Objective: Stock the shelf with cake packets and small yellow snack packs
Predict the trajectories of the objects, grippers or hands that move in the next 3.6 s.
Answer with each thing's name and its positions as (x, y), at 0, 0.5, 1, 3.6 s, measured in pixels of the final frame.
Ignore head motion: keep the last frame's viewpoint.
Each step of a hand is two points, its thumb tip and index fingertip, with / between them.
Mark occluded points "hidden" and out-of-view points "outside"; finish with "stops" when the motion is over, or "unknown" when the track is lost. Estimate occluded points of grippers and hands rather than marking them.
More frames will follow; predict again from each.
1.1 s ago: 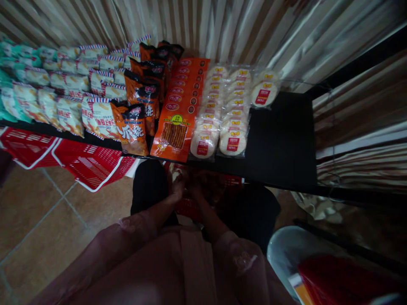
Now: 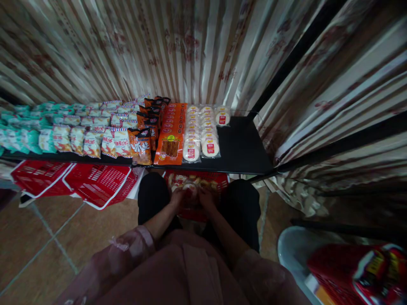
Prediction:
round white cake packet with red label: (189, 191) (193, 191) (208, 186) (228, 127)
left hand: (186, 190)/(188, 191) (193, 195)/(192, 192) (208, 189)/(206, 188) unknown
right hand: (196, 187)/(193, 189) (203, 188)/(201, 192) (217, 185)/(213, 183) (235, 127)/(233, 127)

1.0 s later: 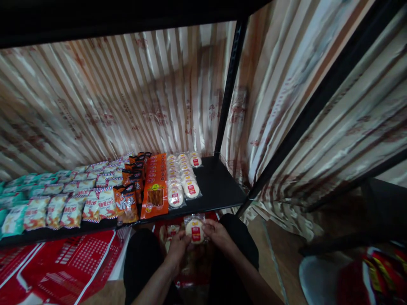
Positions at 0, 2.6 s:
round white cake packet with red label: (195, 230) (201, 167)
right hand: (201, 227)/(199, 227) (205, 167)/(205, 167)

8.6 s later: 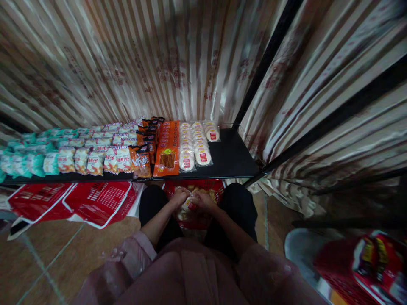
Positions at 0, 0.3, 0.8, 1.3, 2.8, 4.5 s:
round white cake packet with red label: (191, 204) (195, 202) (211, 193) (220, 182) (229, 160) (216, 137)
left hand: (189, 194)/(189, 196) (192, 192)/(191, 193) (206, 189)/(204, 191) (212, 178)/(213, 180) (226, 165)/(222, 159) (221, 144)/(220, 142)
right hand: (191, 200)/(193, 200) (195, 196)/(199, 196) (215, 186)/(217, 190) (225, 181)/(224, 179) (233, 163)/(233, 162) (220, 140)/(221, 139)

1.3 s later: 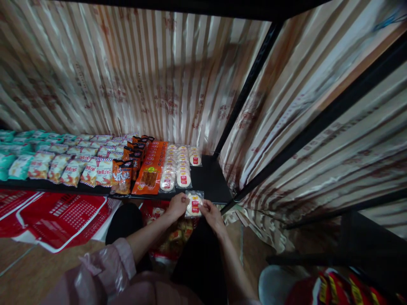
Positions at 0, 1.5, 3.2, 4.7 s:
round white cake packet with red label: (195, 205) (205, 185) (197, 162) (195, 162)
left hand: (187, 200)/(188, 203) (202, 189)/(200, 183) (200, 168)/(200, 166) (202, 171)/(203, 173)
right hand: (198, 205)/(198, 203) (209, 187)/(209, 187) (201, 165)/(202, 164) (203, 170)/(204, 168)

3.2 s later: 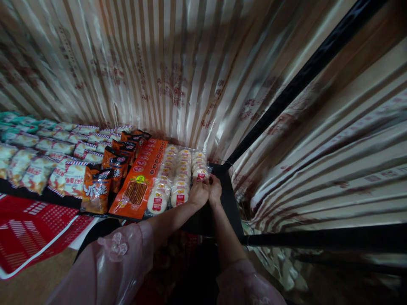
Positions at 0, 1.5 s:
left hand: (204, 185)/(205, 180) (207, 192)/(207, 192)
right hand: (206, 178)/(207, 176) (207, 188)/(209, 183)

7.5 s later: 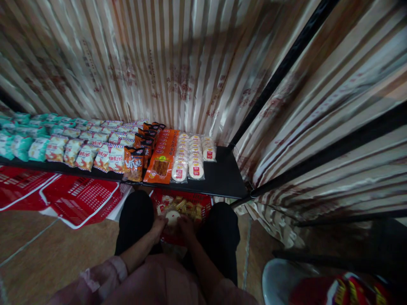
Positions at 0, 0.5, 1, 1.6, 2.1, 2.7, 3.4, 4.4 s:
round white cake packet with red label: (172, 219) (177, 215) (182, 212) (188, 204) (195, 207) (211, 194) (219, 167) (212, 159)

